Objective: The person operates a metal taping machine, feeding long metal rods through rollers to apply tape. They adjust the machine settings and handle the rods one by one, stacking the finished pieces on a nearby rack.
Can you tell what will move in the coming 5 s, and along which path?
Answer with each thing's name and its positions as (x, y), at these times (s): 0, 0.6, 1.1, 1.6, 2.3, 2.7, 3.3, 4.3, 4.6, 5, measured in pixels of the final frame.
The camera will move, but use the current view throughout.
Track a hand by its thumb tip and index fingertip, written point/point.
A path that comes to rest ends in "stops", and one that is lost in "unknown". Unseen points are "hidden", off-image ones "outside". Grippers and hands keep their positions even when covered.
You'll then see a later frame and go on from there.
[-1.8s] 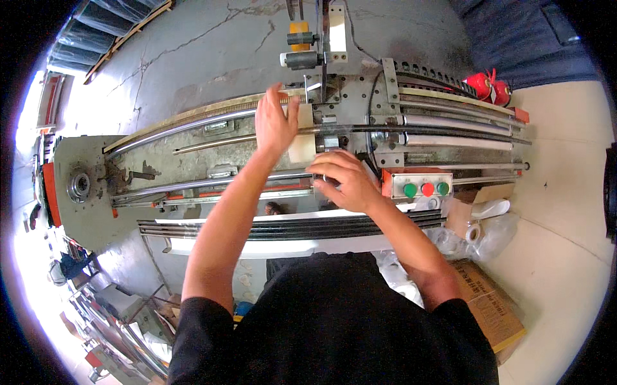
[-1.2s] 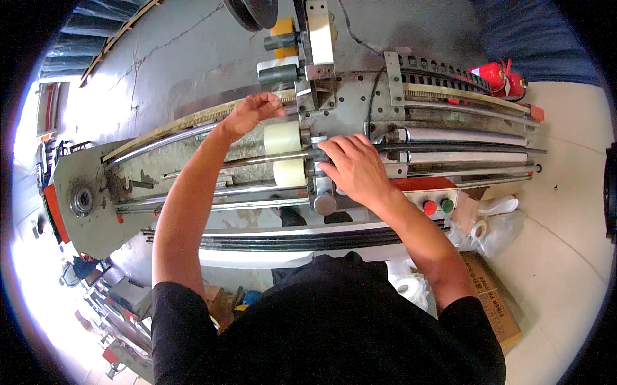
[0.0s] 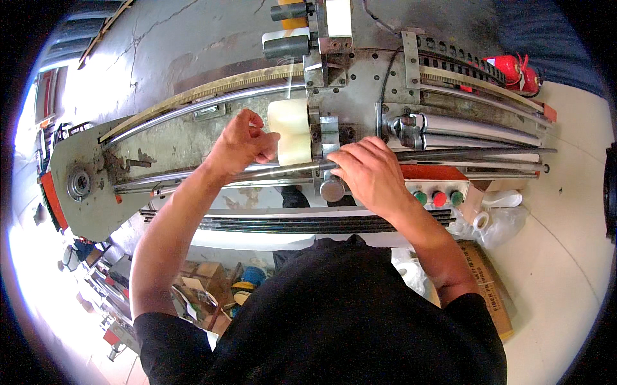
long black-wrapped metal rod: (359, 160) (349, 147) (360, 147) (366, 144) (383, 130) (383, 130) (340, 130) (167, 153) (123, 166) (114, 170)
clear wrapping tape strand: (287, 96) (293, 96) (294, 91) (294, 85) (291, 84) hidden hidden hidden hidden hidden
left hand: (277, 135)/(261, 129) (292, 162)/(286, 138) (289, 162)/(289, 114) (286, 159)/(282, 117) (288, 167)/(284, 125) (297, 164)/(289, 120) (289, 160)/(286, 124) (148, 178)/(140, 159) (115, 181)/(108, 164) (103, 189)/(92, 174)
right hand: (337, 173)/(334, 156) (336, 156)/(333, 139) (336, 156)/(333, 141) (340, 153)/(344, 138) (400, 183)/(410, 165) (440, 211)/(451, 189) (312, 245)/(302, 234) (159, 252)/(159, 247) (131, 246)/(127, 238) (141, 224)/(135, 206)

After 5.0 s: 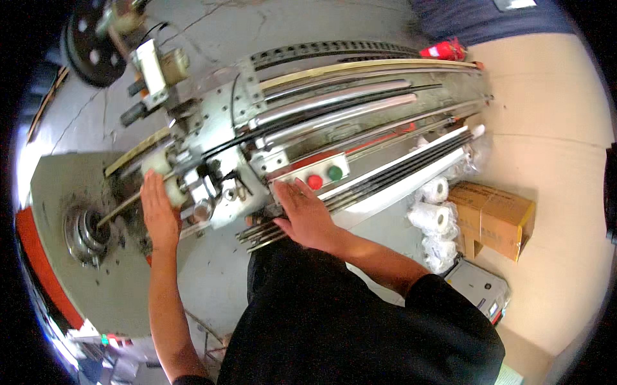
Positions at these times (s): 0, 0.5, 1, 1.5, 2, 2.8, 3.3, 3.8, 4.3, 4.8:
long black-wrapped metal rod: (241, 139) (241, 156) (240, 145) (227, 143) (220, 142) (224, 142) (214, 152) (218, 147) (219, 146) (204, 155)
left hand: (169, 204)/(159, 172) (172, 209)/(160, 186) (142, 206)/(134, 189) (132, 211)/(124, 200) (131, 213)/(123, 201) (143, 202)/(135, 190) (126, 222)/(119, 209) (153, 203)/(145, 188) (113, 231)/(107, 217) (151, 206)/(142, 191)
right hand: (289, 207)/(285, 178) (408, 77)/(410, 77) (415, 77)/(415, 72) (416, 76)/(415, 72) (411, 73)/(409, 69) (409, 80)/(410, 70) (407, 85)/(409, 73) (380, 93)/(386, 74) (355, 107)/(358, 84) (326, 116)/(327, 91)

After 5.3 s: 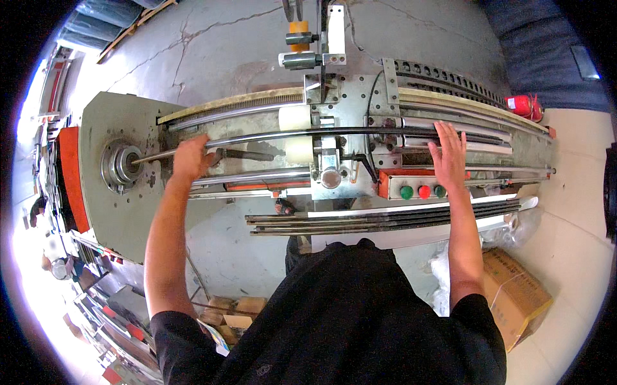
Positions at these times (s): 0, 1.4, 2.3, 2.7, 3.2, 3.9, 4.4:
long black-wrapped metal rod: (313, 132) (287, 134) (270, 136) (275, 134) (286, 132) (270, 136) (278, 134)
left hand: (211, 156)/(207, 143) (178, 161)/(172, 155) (233, 148)/(224, 144) (168, 163)/(161, 158) (273, 150)/(265, 134) (161, 164)/(154, 158) (214, 157)/(205, 147)
right hand: (432, 143)/(436, 123) (405, 141)/(412, 120) (335, 147)/(347, 122) (331, 144)/(345, 122) (342, 143)/(357, 120) (354, 142)/(367, 119) (356, 141)/(369, 119)

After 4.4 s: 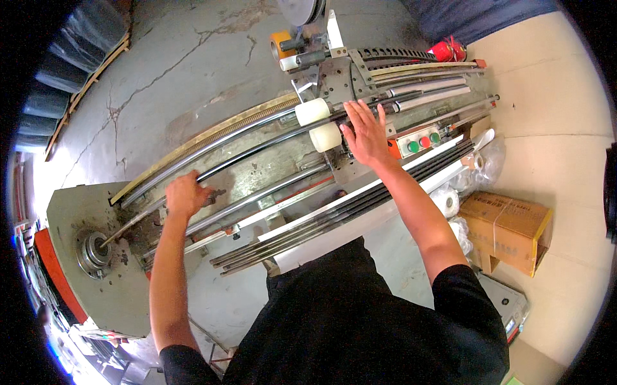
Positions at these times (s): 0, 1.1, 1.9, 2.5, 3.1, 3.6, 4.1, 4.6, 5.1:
long black-wrapped metal rod: (270, 143) (280, 143) (278, 142) (266, 147) (263, 147) (261, 149) (244, 166) stops
left hand: (209, 190)/(196, 184) (155, 219)/(146, 218) (298, 149)/(287, 137) (150, 226)/(141, 222) (229, 184)/(216, 170) (296, 146)/(284, 136) (185, 204)/(178, 200) (205, 193)/(196, 184) (284, 157)/(275, 142)
right hand: (343, 126)/(348, 103) (344, 129)/(349, 106) (341, 128)/(347, 106) (346, 127)/(350, 105) (346, 125)/(350, 104) (341, 129)/(346, 106) (343, 115)/(347, 100) (300, 92)/(303, 98) (298, 98)/(307, 103)

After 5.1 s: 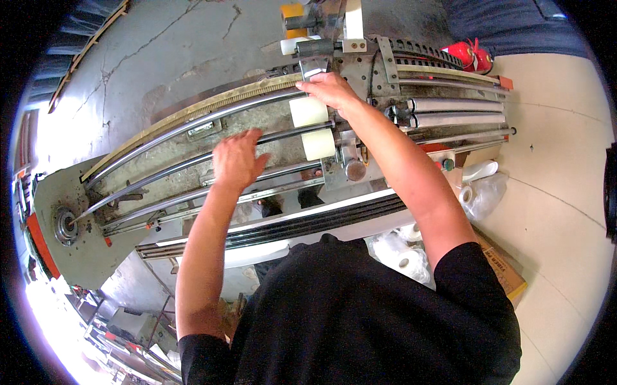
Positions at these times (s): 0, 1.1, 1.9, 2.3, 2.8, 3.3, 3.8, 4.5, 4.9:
long black-wrapped metal rod: (217, 154) (193, 156) stops
small white adhesive strip: (302, 85) (340, 174) hidden hidden hidden hidden hidden hidden hidden
small black-handled tool: hidden hidden hidden (404, 162) (404, 163) (404, 164) (383, 164) stops
orange sensor with red indicator light: hidden hidden hidden hidden hidden (411, 164) (390, 160) (392, 166) (393, 165)
left hand: (266, 156)/(259, 136) (296, 146)/(292, 126) (289, 170)/(281, 140) (322, 276)/(326, 269) (330, 190)/(327, 179) (361, 153)/(352, 144) (367, 146)/(368, 132) (371, 152)/(370, 140) (372, 153)/(372, 140)
right hand: (298, 86)/(308, 94) (347, 170)/(333, 175) (407, 183)/(400, 176) (410, 170)/(409, 162) (399, 162)/(403, 158) (403, 164)/(407, 165) (380, 165)/(387, 162) (381, 168)/(389, 165) (382, 168)/(390, 166)

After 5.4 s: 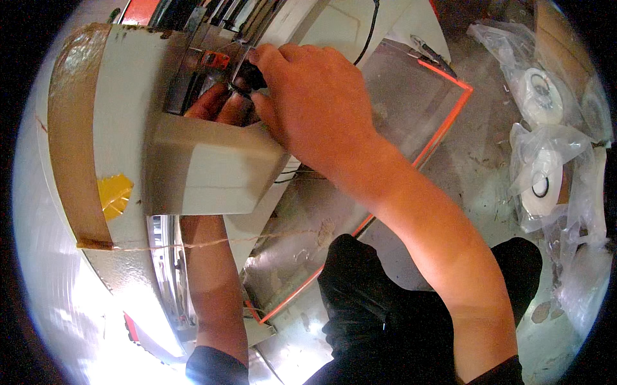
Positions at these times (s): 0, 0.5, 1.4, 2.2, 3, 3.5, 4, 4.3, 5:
small white adhesive strip: hidden hidden hidden hidden hidden hidden (167, 130) (98, 153) (75, 162)
left hand: (241, 95)/(233, 86) (238, 98)/(230, 86) (239, 96)/(242, 79) (222, 147)/(218, 131) outside (98, 282)/(102, 273) (102, 170)/(102, 155) (113, 158)/(126, 143) (102, 153)/(117, 145)
right hand: (265, 91)/(266, 57) (264, 90)/(268, 59) (249, 84)/(281, 75) (261, 92)/(274, 80) (61, 233)/(77, 215) (185, 120)/(185, 128) (163, 135)/(169, 124) (92, 148)/(96, 141) (68, 165)/(72, 161)

